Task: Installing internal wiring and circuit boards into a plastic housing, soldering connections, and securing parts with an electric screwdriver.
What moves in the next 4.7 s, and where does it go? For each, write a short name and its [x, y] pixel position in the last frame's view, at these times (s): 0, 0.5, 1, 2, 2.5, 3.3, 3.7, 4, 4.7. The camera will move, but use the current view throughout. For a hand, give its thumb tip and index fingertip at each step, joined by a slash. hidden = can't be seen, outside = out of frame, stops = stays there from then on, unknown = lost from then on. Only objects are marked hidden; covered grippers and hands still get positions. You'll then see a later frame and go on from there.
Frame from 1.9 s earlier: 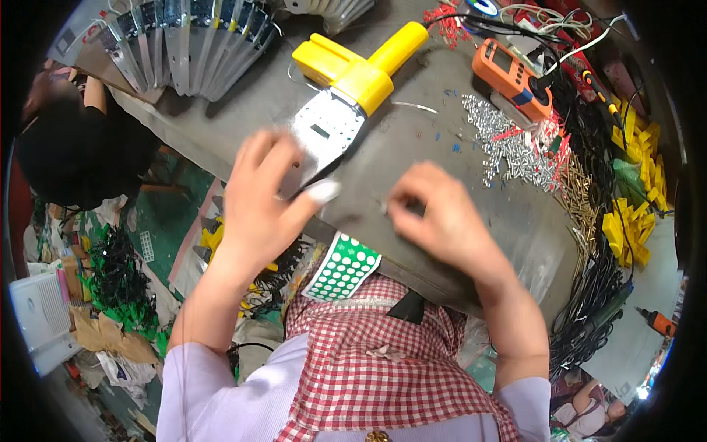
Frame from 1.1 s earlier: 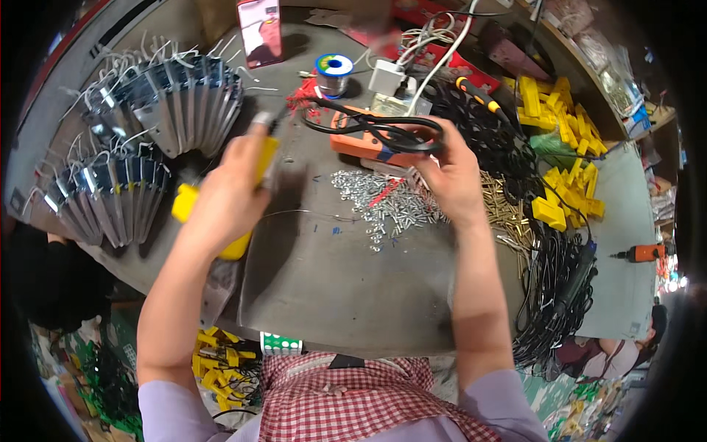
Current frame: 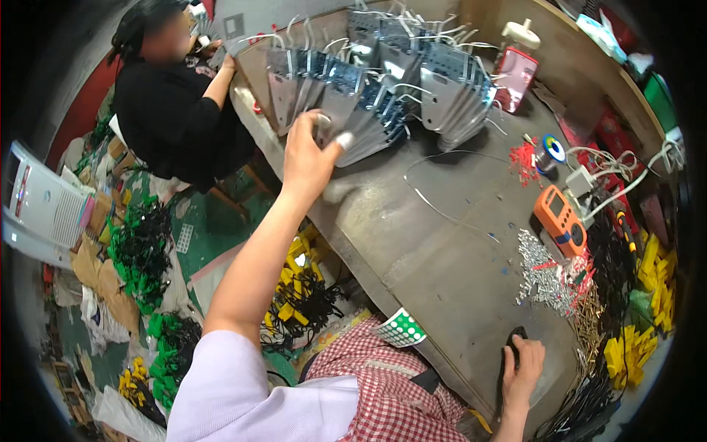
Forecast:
perforated metal heating plate with white leads: [329, 119] [469, 295] [478, 311] [505, 343] [501, 349] stops
yellow T-shaped plastic housing half: hidden hidden hidden [616, 335] [538, 288] [544, 299] [560, 311] [554, 323] [561, 337]
left hand: [335, 137]/[321, 119] [448, 326]/[492, 307] [484, 323]/[499, 324] [485, 378]/[542, 322] [513, 305]/[517, 265] [521, 322]/[526, 281] [522, 332]/[530, 287] [524, 334]/[534, 300] [538, 349]/[542, 312]
right hand: [508, 350]/[516, 341] [502, 355]/[508, 334] [510, 362]/[535, 342] [590, 349]/[617, 336] [569, 342]/[571, 336] [540, 330]/[542, 318] [554, 349]/[570, 331] [552, 342]/[563, 324] [546, 371]/[573, 337]

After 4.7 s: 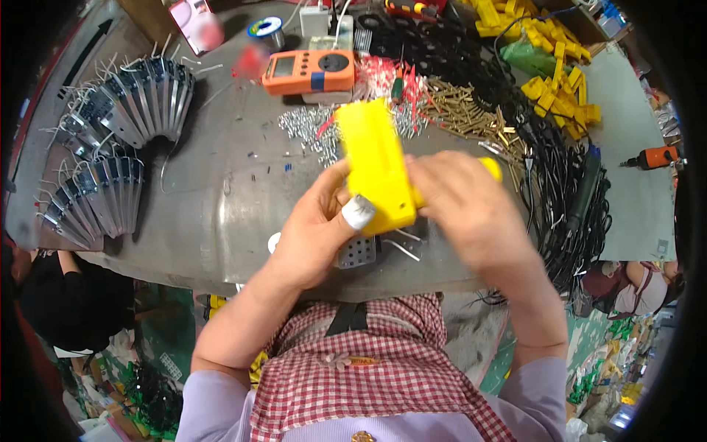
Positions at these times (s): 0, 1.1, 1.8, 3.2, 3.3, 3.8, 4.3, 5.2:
perforated metal heating plate with white leads: [348, 252] [332, 246] [322, 247] [319, 247] [312, 249] [325, 253] [319, 255] [323, 249]
yellow T-shaped plastic housing half: [387, 177] [431, 200] [431, 200] [402, 220] [392, 228] [406, 236] [405, 232] [392, 216]
dark green electric screwdriver: [587, 188] [587, 188] [587, 188] [587, 188] [587, 188] [573, 197] [507, 229] [501, 222]
left hand: [377, 212]/[363, 168] [369, 269]/[369, 218] [361, 269]/[358, 217] [368, 271]/[372, 216] [356, 270]/[358, 219] [367, 277]/[374, 223] [365, 280]/[366, 226] [318, 186]/[325, 177]
right hand: [435, 214]/[420, 158] [468, 289]/[474, 238] [391, 318]/[378, 284] [419, 268]/[421, 230] [453, 219]/[463, 189] [580, 197]/[573, 179] [545, 214]/[529, 196] [546, 209]/[530, 185]

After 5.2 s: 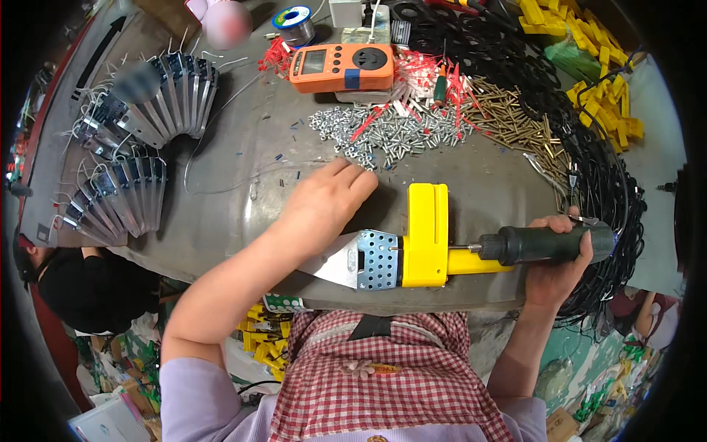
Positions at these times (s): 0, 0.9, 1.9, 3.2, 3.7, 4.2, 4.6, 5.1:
perforated metal heating plate with white leads: [353, 261] [352, 261] [353, 253] [353, 248] [350, 240] [344, 238] [350, 244] [340, 237]
dark green electric screwdriver: [541, 244] [539, 246] [549, 241] [544, 263] [541, 260] [541, 260] [542, 263] [573, 252]
left hand: [352, 192]/[360, 183] [369, 253]/[368, 246] [383, 251]/[392, 236] [352, 187]/[361, 174] [369, 275]/[369, 267] [373, 273]/[370, 265] [380, 283]/[387, 262] [372, 277]/[375, 252]
right hand: [589, 237]/[575, 207] [585, 241]/[573, 215] [597, 237]/[586, 207] [587, 258]/[578, 225] [589, 254]/[577, 223] [587, 253]/[575, 224] [580, 253]/[573, 230] [613, 227]/[591, 205]

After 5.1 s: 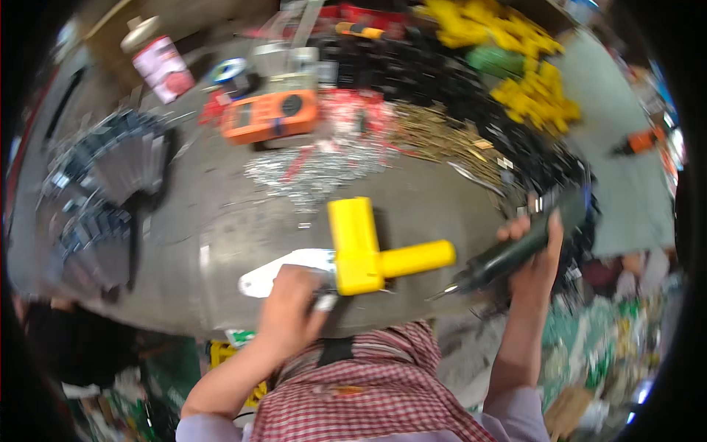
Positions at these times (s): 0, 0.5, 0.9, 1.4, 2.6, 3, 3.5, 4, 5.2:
perforated metal heating plate with white leads: [292, 272] [257, 275] [286, 294] stops
yellow T-shaped plastic housing half: [365, 256] [358, 271] [362, 299] stops
dark green electric screwdriver: [521, 245] [589, 209] stops
black power cord with blue and brown leads: hidden [522, 234] [541, 264] [525, 267] [459, 203] [465, 201] [467, 203] [482, 206] [476, 215]
white insulating sleeve: hidden hidden hidden hidden [336, 226] [347, 226] [374, 204] [395, 187] [371, 262]
left hand: [327, 304]/[324, 281] [265, 277]/[261, 263] [312, 273]/[312, 245] [413, 318]/[438, 295] [341, 235]/[338, 215] [352, 234]/[344, 213] [345, 255]/[348, 241] [361, 192]/[375, 175] [340, 254]/[331, 239]
right hand: [558, 212]/[532, 198] [517, 234]/[527, 229] [541, 261]/[541, 253] [556, 178]/[562, 157] [370, 226]/[369, 213] [372, 234]/[368, 216] [370, 249]/[370, 229] [402, 215]/[395, 190] [377, 253]/[389, 249]

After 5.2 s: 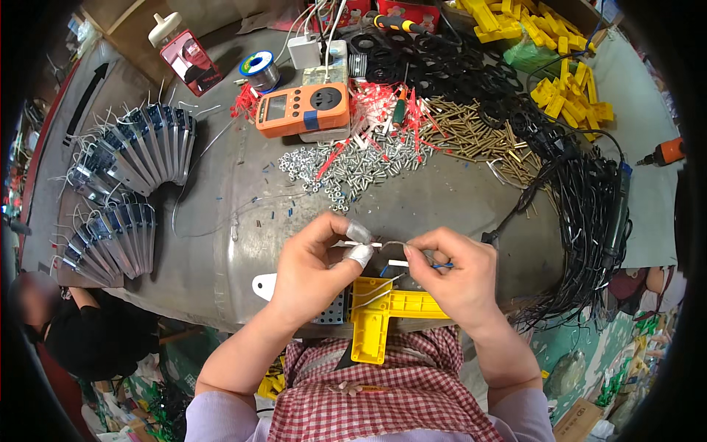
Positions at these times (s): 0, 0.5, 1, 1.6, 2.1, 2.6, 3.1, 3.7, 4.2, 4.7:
black power cord with blue and brown leads: [508, 218] [508, 223] [508, 212] [507, 217] [500, 222] [524, 211] [524, 207] [517, 209] [502, 223] [500, 218]
indicator light with thin red wires: hidden hidden hidden hidden hidden hidden [393, 173] [381, 221] [352, 239] [379, 271]
white insulating sleeve: [399, 263] [394, 275] hidden hidden hidden [458, 204] [453, 197] hidden hidden hidden
white insulating sleeve: [359, 244] [366, 244] [383, 245] [402, 246] [424, 228] [443, 211] [459, 196] hidden hidden hidden
left hand: [367, 254]/[358, 238] [357, 254]/[355, 242] [389, 258]/[392, 246] [363, 250]/[376, 233] [353, 344]/[342, 340] [388, 178]/[386, 165] [376, 184]/[375, 175] [394, 257]/[385, 199] [348, 248]/[348, 233] [364, 282]/[363, 269]
right hand: [406, 254]/[418, 250] [403, 272]/[411, 266] [413, 253]/[404, 219] [401, 257]/[397, 223] [407, 316]/[403, 309] [464, 195]/[457, 193] [433, 195]/[430, 196] [415, 211]/[413, 207] [399, 282]/[400, 268] [399, 267]/[401, 260]

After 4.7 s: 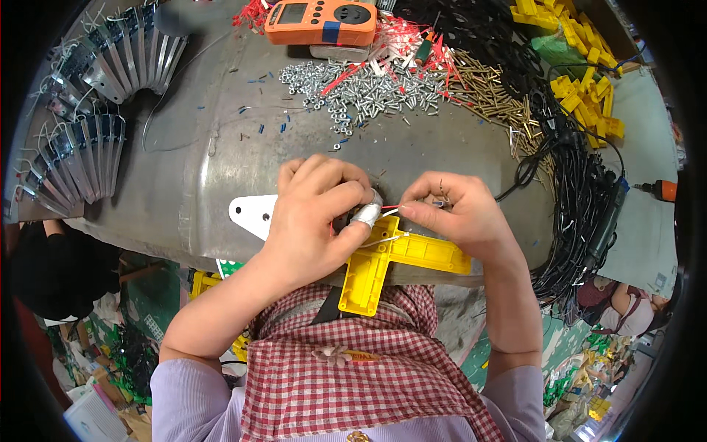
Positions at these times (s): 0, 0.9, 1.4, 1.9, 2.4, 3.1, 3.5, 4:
indicator light with thin red wires: [378, 210] [346, 197] [359, 190] [357, 219] [365, 214] [348, 177] [355, 178] [345, 158]
left hand: [359, 221]/[361, 204] [368, 194]/[365, 180] [369, 188]/[364, 169] [371, 201]/[376, 157] [368, 191]/[391, 146] [371, 184]/[359, 119] [366, 189]/[355, 132] [340, 208]/[350, 182]
right hand: [402, 209]/[403, 202] [417, 176]/[420, 170] [407, 186]/[408, 179] [395, 186]/[394, 184] [407, 204]/[411, 188] [400, 174]/[403, 157] [394, 175]/[399, 164] [399, 222]/[408, 201]

